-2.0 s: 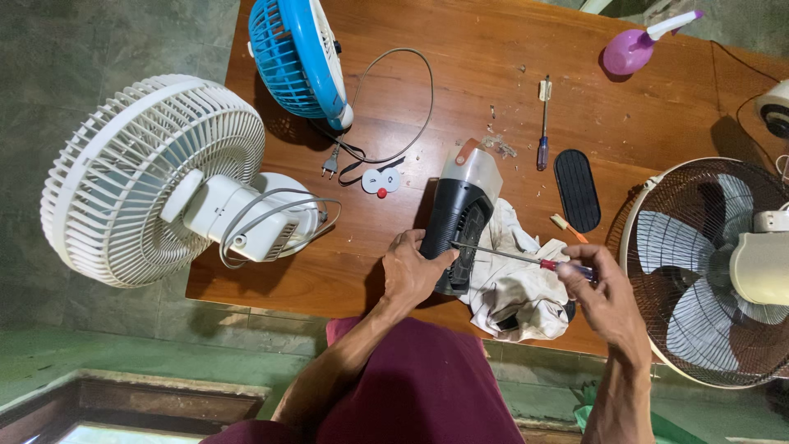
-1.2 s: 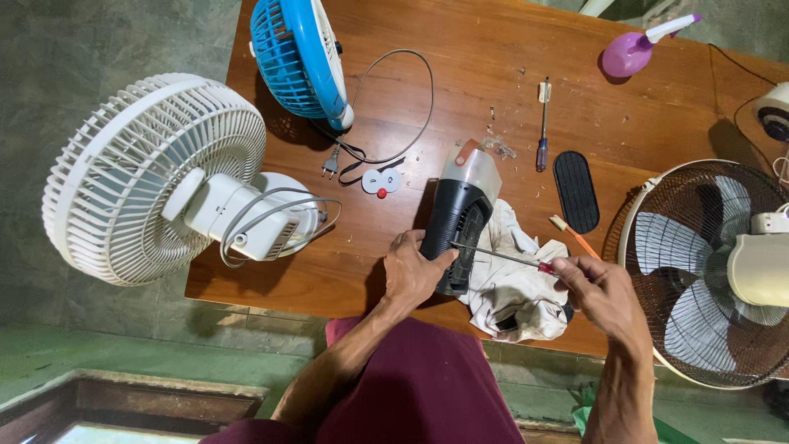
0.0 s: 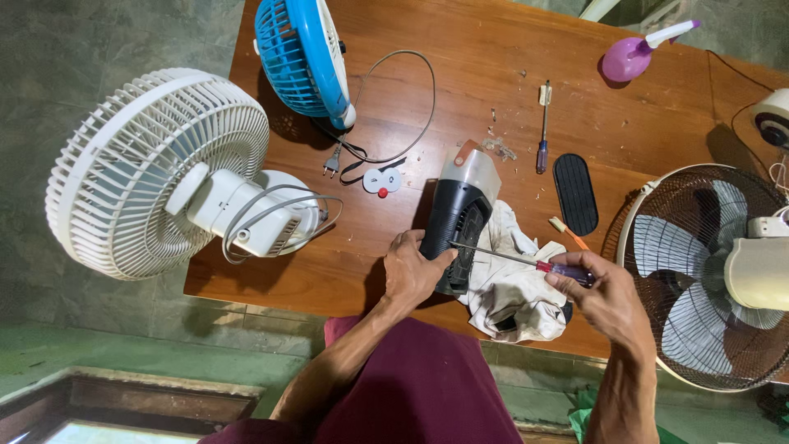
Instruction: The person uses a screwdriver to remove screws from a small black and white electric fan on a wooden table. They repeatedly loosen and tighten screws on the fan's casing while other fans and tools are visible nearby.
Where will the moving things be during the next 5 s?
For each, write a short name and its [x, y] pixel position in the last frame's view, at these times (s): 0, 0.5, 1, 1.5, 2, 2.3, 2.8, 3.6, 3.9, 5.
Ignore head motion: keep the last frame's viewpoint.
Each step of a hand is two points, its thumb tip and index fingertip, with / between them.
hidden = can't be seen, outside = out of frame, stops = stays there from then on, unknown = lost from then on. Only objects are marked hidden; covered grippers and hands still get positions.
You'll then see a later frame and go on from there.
right hand: [551, 275]/[553, 263] [555, 261]/[563, 281] [551, 276]/[553, 267] [554, 259]/[550, 271] [548, 255]/[545, 277] [549, 263]/[544, 275] [555, 252]/[545, 269] [549, 252]/[543, 274] [552, 268]/[546, 268] [558, 255]/[547, 269]

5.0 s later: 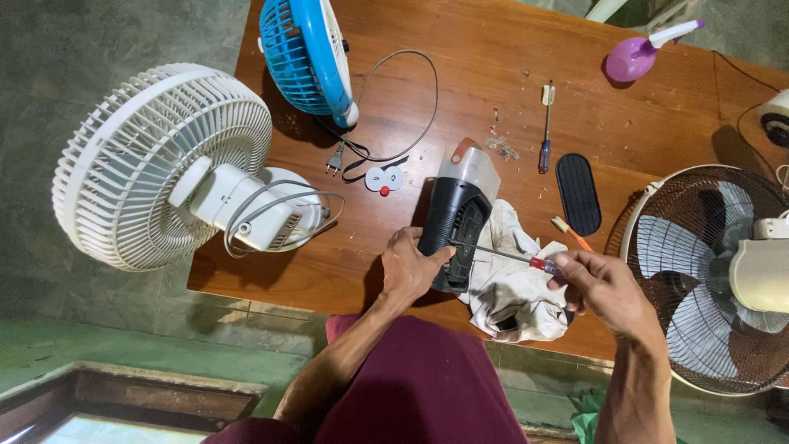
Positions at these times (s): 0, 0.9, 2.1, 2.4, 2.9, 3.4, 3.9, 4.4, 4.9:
long screwdriver with red and purple handle: [524, 260] [522, 262] [522, 262] [522, 263] [522, 263] [526, 305] [519, 304] stops
right hand: [559, 258]/[548, 272] [551, 269]/[544, 281] [550, 277]/[551, 265] [548, 270]/[543, 269] [544, 271]/[544, 267] [555, 319]/[553, 304] [541, 323]/[542, 303] [535, 322]/[537, 305] [535, 311]/[532, 309]

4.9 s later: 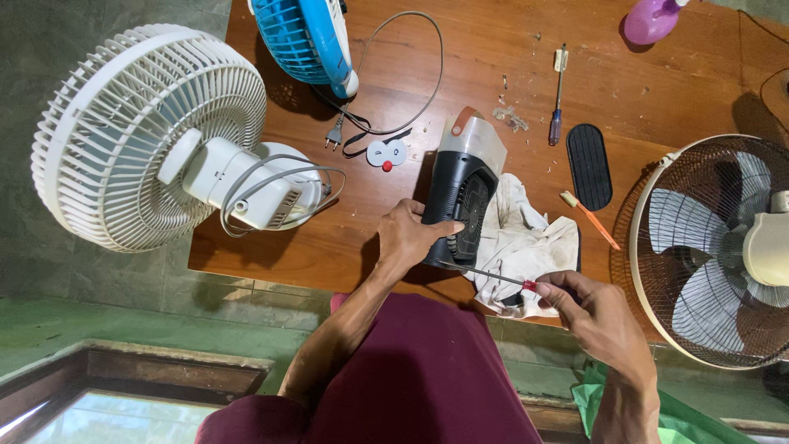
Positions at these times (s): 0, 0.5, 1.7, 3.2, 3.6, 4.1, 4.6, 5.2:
small black and white box fan: [466, 191] [466, 192] [465, 192] [434, 198] [417, 198] [414, 209] [438, 195] [446, 222]
long screwdriver with red and purple handle: [523, 284] [520, 284] [521, 285] [547, 269] [506, 238] [477, 230] [529, 183] [490, 185]
left hand: [458, 228]/[422, 213] [457, 229]/[421, 216] [456, 228]/[421, 215] [407, 220]/[390, 210] [378, 208]/[379, 208] [376, 215]/[374, 213] [410, 240]/[424, 227] [413, 246]/[396, 178]
right hand: [542, 289]/[539, 287] [533, 294]/[534, 277] [532, 292]/[534, 289] [573, 279]/[561, 273] [487, 255]/[487, 247] [460, 240]/[456, 238] [504, 224]/[506, 193] [501, 238]/[484, 196]

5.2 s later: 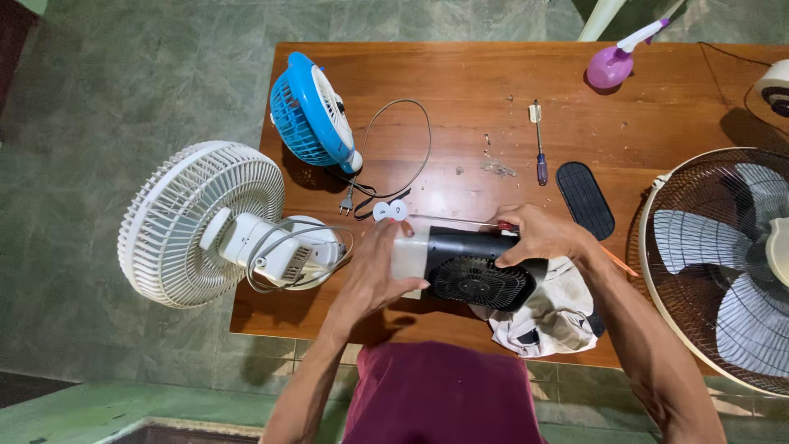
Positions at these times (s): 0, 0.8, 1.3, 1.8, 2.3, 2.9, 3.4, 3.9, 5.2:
small black and white box fan: [466, 264] [452, 274] [445, 259] [449, 266] [442, 269] [427, 265] stops
long screwdriver with red and purple handle: [487, 223] [508, 193] [537, 247] [567, 273] [564, 280] [564, 272] [573, 268] [565, 263] [579, 297]
left hand: [425, 285]/[403, 229] [425, 273]/[414, 253] [417, 263]/[413, 265] [425, 269]/[414, 272] [433, 266]/[417, 256] [526, 248]/[519, 240] [542, 215]/[541, 211] [534, 214]/[535, 210] [527, 237]/[525, 243]
right hand: [505, 268]/[485, 233] [498, 208]/[500, 213] [531, 256]/[516, 262] [577, 282]/[543, 282] [571, 292]/[546, 293] [568, 291]/[552, 288] [577, 278]/[560, 281] [583, 296]/[566, 279] [578, 308]/[577, 299]

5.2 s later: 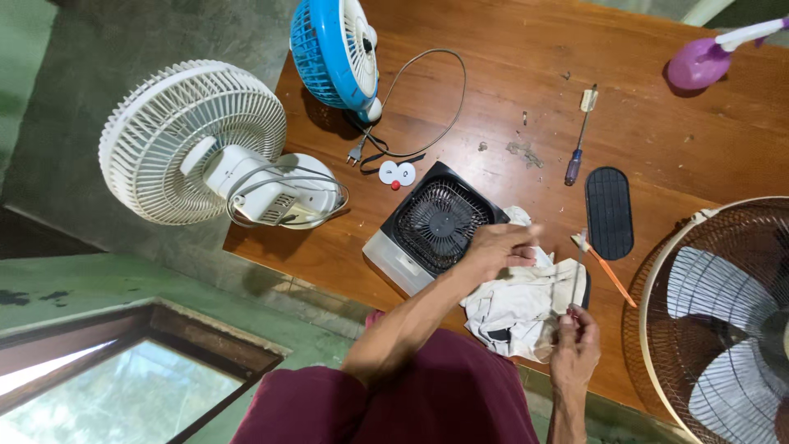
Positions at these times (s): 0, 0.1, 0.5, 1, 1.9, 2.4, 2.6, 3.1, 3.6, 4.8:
small black and white box fan: [432, 229] [432, 229] [432, 229] [432, 229] [432, 229] [432, 229] [432, 229] [432, 229] [434, 238] [453, 236]
long screwdriver with red and purple handle: [572, 306] [563, 310] [507, 294] [484, 283] [509, 295] [566, 290] [579, 286] [591, 271] [556, 270] [480, 291]
left hand: [534, 231]/[532, 235] [512, 224]/[516, 230] [444, 210]/[452, 223] [428, 206]/[438, 220] [462, 208]/[466, 215] [564, 196]/[560, 207] [589, 196]/[587, 207] [555, 173]/[541, 184] [401, 192]/[393, 189] [411, 264]/[389, 229]
right hand: [566, 317]/[570, 308] [558, 322]/[564, 310] [519, 320]/[524, 306] [497, 306]/[501, 293] [526, 315]/[520, 305] [568, 318]/[573, 308] [583, 310]/[583, 299] [598, 299]/[594, 287] [563, 296]/[560, 286] [493, 306]/[494, 296]

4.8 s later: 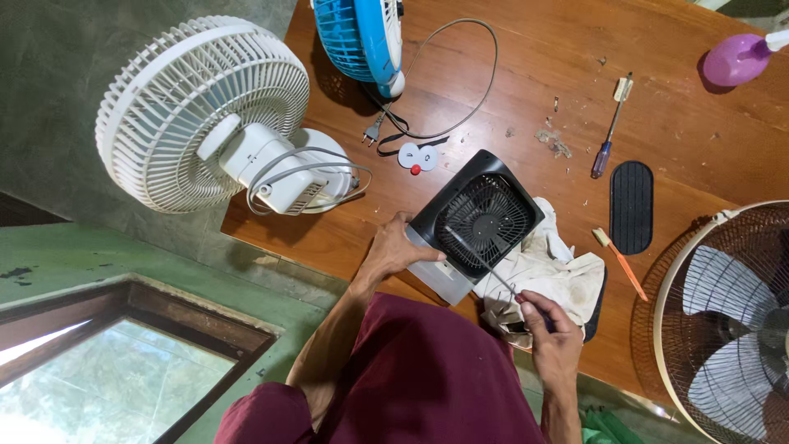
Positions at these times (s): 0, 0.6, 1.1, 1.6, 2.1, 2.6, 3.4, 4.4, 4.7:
small black and white box fan: [472, 227] [476, 201] [484, 200] [487, 203] stops
long screwdriver with red and purple handle: [510, 290] [515, 298] [524, 300] stops
left hand: [441, 260]/[410, 218] [456, 247]/[419, 213] [463, 250]/[429, 213] [464, 252]/[433, 218] [465, 250]/[433, 217] [469, 253]/[434, 218] stops
right hand: [526, 307]/[524, 296] [531, 317]/[532, 304] [542, 320]/[544, 308] [543, 318]/[547, 300] [545, 314]/[548, 301] [543, 314]/[544, 301] [544, 318]/[545, 308] [551, 300]/[538, 297] [547, 309]/[534, 314]

